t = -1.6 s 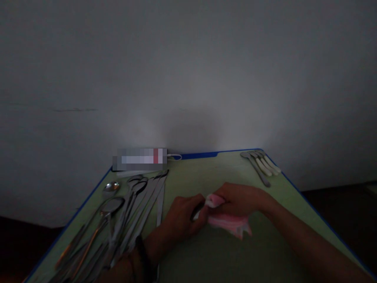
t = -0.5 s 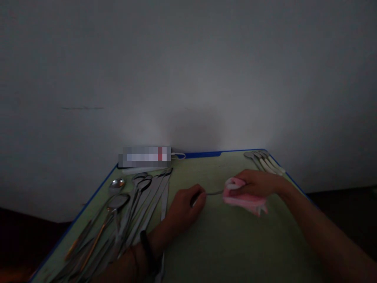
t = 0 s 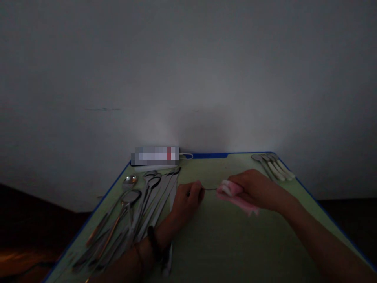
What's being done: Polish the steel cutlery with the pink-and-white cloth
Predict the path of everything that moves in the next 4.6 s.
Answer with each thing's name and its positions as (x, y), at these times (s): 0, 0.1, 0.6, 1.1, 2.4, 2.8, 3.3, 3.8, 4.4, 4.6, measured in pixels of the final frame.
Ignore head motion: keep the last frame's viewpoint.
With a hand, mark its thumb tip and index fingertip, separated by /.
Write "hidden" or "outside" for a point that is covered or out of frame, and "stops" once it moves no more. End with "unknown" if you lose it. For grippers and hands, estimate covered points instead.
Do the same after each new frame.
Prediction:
pink-and-white striped cloth: (236, 197) (232, 194) (218, 169) (222, 174) (216, 151) (214, 144) (220, 136) (223, 130) (214, 132) (215, 132)
large steel spoon: (212, 189) (209, 186) (192, 147) (184, 152) (183, 125) (172, 125) (186, 140) (193, 147) (203, 154) (204, 155)
left hand: (201, 182)/(201, 202) (198, 175)/(198, 197) (176, 126)/(188, 139) (153, 131)/(158, 142) (182, 125)/(186, 123) (171, 114)/(176, 117) (192, 137)/(198, 143) (202, 143)/(201, 156) (205, 158)/(205, 171) (205, 160)/(205, 172)
right hand: (232, 193)/(236, 196) (229, 189)/(233, 192) (207, 155)/(208, 167) (215, 167)/(216, 172) (213, 136)/(207, 143) (223, 135)/(213, 134) (235, 123)/(220, 122) (235, 115)/(216, 114) (221, 126)/(217, 132) (221, 125)/(218, 129)

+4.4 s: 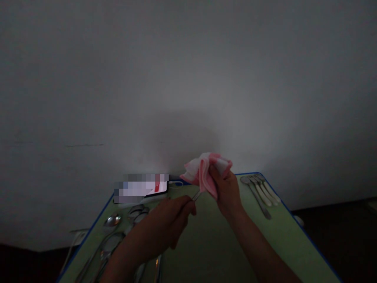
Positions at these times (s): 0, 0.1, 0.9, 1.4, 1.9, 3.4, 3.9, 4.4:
pink-and-white striped cloth: (204, 172) (205, 173) (206, 174) (211, 169) (207, 170) (218, 167) (211, 174) (221, 163)
large steel spoon: (193, 200) (195, 201) (193, 197) (199, 199) (199, 199) (200, 191) (199, 190) (207, 186)
left hand: (195, 206)/(196, 218) (195, 208)/(196, 220) (196, 201)/(197, 211) (200, 202)/(198, 214) (202, 203)/(201, 215) (193, 202)/(188, 216) (199, 197)/(199, 209) (192, 212)/(202, 203)
right hand: (211, 167)/(207, 170) (211, 167)/(208, 167) (213, 166)/(209, 166) (220, 161)/(212, 160) (213, 166)/(208, 163) (224, 165)/(223, 176) (219, 173)/(211, 190) (227, 161)/(223, 166)

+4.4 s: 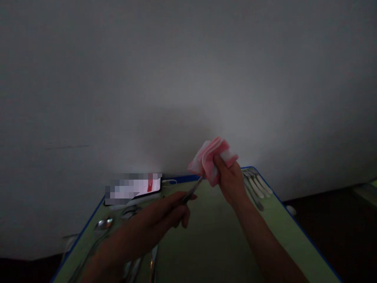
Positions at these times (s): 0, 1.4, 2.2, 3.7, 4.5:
pink-and-white striped cloth: (211, 159) (225, 161) (213, 157) (199, 169) (203, 189)
large steel spoon: (198, 183) (210, 191) (210, 180) (201, 176) (215, 203)
left hand: (183, 209)/(193, 200) (199, 213)/(194, 232) (204, 201)/(202, 217) (196, 189)/(193, 204) (212, 216)/(211, 213)
right hand: (217, 157)/(213, 162) (231, 158)/(217, 180) (223, 154)/(216, 161) (204, 169)/(200, 186) (223, 199)/(213, 203)

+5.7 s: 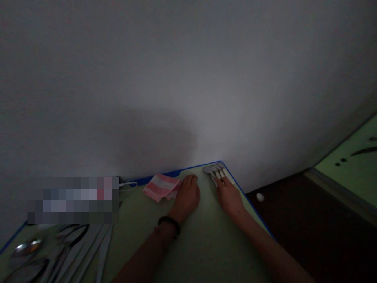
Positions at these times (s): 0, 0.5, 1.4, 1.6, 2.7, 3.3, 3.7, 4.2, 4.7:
large steel spoon: (214, 180) (213, 179) (211, 181) (211, 181) (209, 188) stops
left hand: (197, 186)/(200, 178) (203, 181)/(204, 171) (201, 176)/(203, 167) (202, 175)/(203, 168) (183, 201)/(187, 199) (38, 247)/(37, 243) unknown
right hand: (220, 186)/(215, 177) (220, 188)/(214, 178) (216, 193)/(213, 184) (218, 197)/(214, 190) (207, 203)/(203, 191) (146, 216)/(143, 204) stops

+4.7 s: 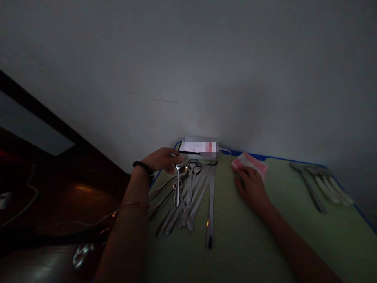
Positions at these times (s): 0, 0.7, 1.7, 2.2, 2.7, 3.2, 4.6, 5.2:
long steel spoon: hidden hidden hidden hidden hidden (177, 182) (179, 182) (215, 180)
short steel spoon: (178, 182) (186, 177) (200, 183) stops
left hand: (186, 161)/(183, 161) (186, 153)/(184, 153) (189, 168)/(181, 165) (197, 178)/(188, 170) (191, 177)/(187, 174) (192, 176)/(191, 175) (186, 168)/(184, 171) (219, 144)/(219, 148)

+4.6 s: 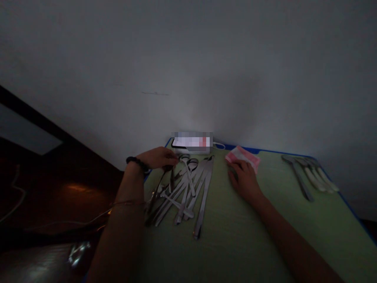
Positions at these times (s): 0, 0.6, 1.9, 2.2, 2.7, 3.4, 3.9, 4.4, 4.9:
pink-and-white striped cloth: (243, 157) (247, 163) (275, 179) (311, 148) (301, 149) (276, 189) (271, 171) (281, 186) (270, 152)
long steel spoon: (171, 177) (206, 174) (232, 179) (245, 167) (235, 158) (242, 173) (244, 165) (248, 175) (255, 153)
left hand: (178, 163)/(176, 166) (210, 138)/(210, 142) (234, 182)/(230, 185) (247, 166)/(241, 173) (228, 165)/(229, 163) (245, 171)/(242, 176) (250, 165)/(243, 178) (251, 174)/(244, 186) (261, 155)/(251, 170)
right hand: (231, 173)/(228, 163) (233, 172)/(232, 167) (274, 171)/(274, 170) (320, 144)/(319, 143) (325, 139)/(309, 130) (263, 175)/(267, 151) (279, 162)/(265, 158) (275, 178)/(264, 161) (287, 141)/(269, 145)

